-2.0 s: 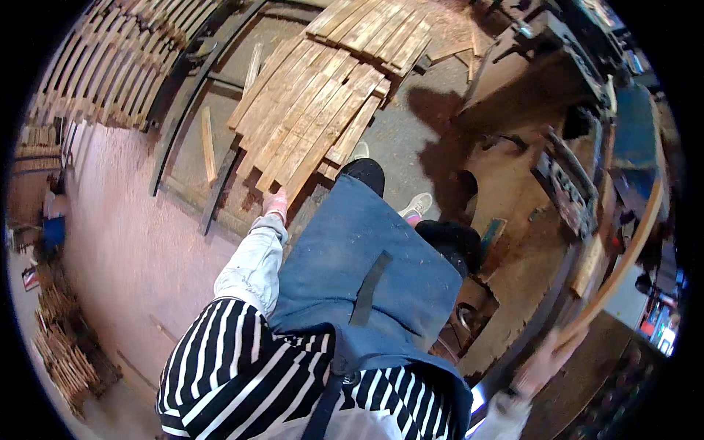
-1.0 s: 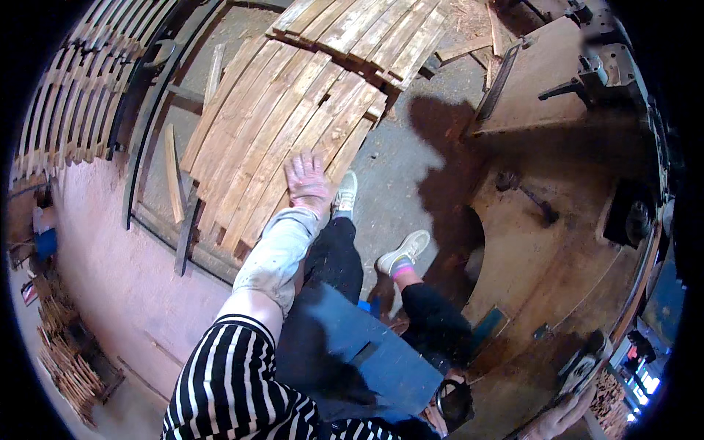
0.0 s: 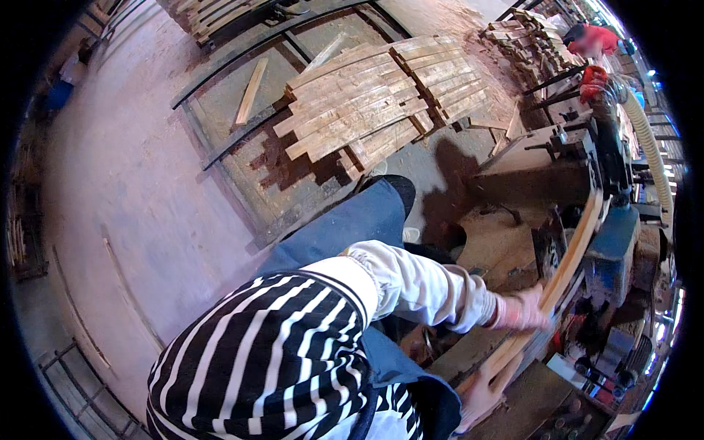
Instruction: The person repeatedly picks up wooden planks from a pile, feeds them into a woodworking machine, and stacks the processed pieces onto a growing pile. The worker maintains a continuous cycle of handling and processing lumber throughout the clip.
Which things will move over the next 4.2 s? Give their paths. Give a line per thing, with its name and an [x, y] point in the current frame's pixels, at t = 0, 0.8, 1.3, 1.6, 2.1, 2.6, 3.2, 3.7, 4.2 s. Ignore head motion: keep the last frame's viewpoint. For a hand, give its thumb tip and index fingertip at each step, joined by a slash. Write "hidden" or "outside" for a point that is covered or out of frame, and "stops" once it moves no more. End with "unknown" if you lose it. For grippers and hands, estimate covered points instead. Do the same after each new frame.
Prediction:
long wooden plank: [559, 280] [607, 306] [494, 367] [525, 343] hidden hidden hidden hidden hidden
yellowish wooden plank: [252, 90] [252, 90] [252, 90] [252, 90] [247, 88] [244, 95] [314, 78] [267, 48] [378, 85]
pale wooden plank: [324, 53] [324, 53] [324, 53] [324, 53] [324, 53] [324, 53] [324, 53] [350, 63] [399, 89]
pair of rough wooden planks: hidden hidden hidden hidden [360, 146] [360, 146] [357, 147] [383, 139] [415, 125]
left hand: [546, 324]/[542, 285] [490, 296]/[491, 259] [442, 251]/[435, 227] [392, 167]/[386, 158] [245, 98]/[238, 103] [251, 113]/[237, 114] [302, 79]/[295, 73] [271, 60]/[268, 59] [386, 99]/[398, 106]
right hand: [483, 366]/[514, 356] [545, 336]/[554, 342] [430, 417]/[446, 418] [492, 379]/[504, 376] [417, 198]/[427, 189] [363, 143]/[370, 154] [358, 143]/[364, 152] [368, 140]/[374, 150] [423, 124]/[402, 130]

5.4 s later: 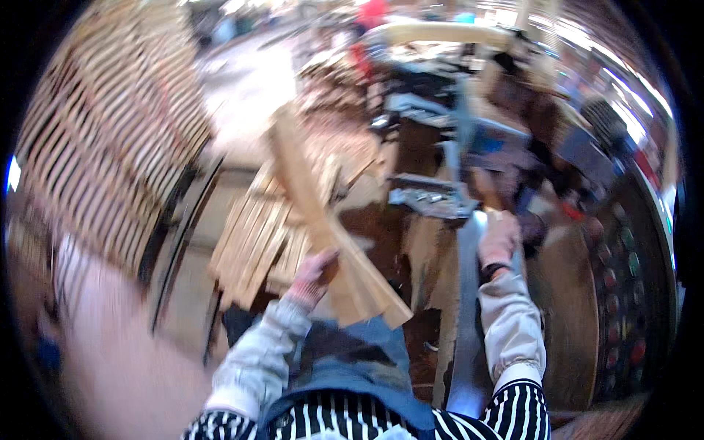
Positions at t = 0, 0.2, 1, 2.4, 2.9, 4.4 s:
yellowish wooden plank: [324, 225] [340, 229] [464, 284] [528, 280] [492, 219] hidden
pale wooden plank: [330, 264] [360, 231] [465, 238] [504, 291] hidden hidden
pair of rough wooden planks: [489, 198] [506, 236] [502, 325] hidden hidden hidden
narrow wooden plank: hidden [258, 264] [258, 264] [258, 264] [258, 264] [274, 233]
flat wooden plank: hidden hidden [219, 234] [219, 234] [219, 234] [231, 220]
left hand: [339, 247]/[346, 247] [374, 249]/[375, 250] [474, 320]/[478, 314] [407, 299]/[407, 293] [282, 283]/[286, 284] [224, 236]/[217, 237]
right hand: [497, 229]/[500, 225] [466, 223]/[464, 206] [484, 390]/[500, 369] [505, 362]/[531, 346] [500, 303]/[516, 284] [284, 268]/[293, 267]

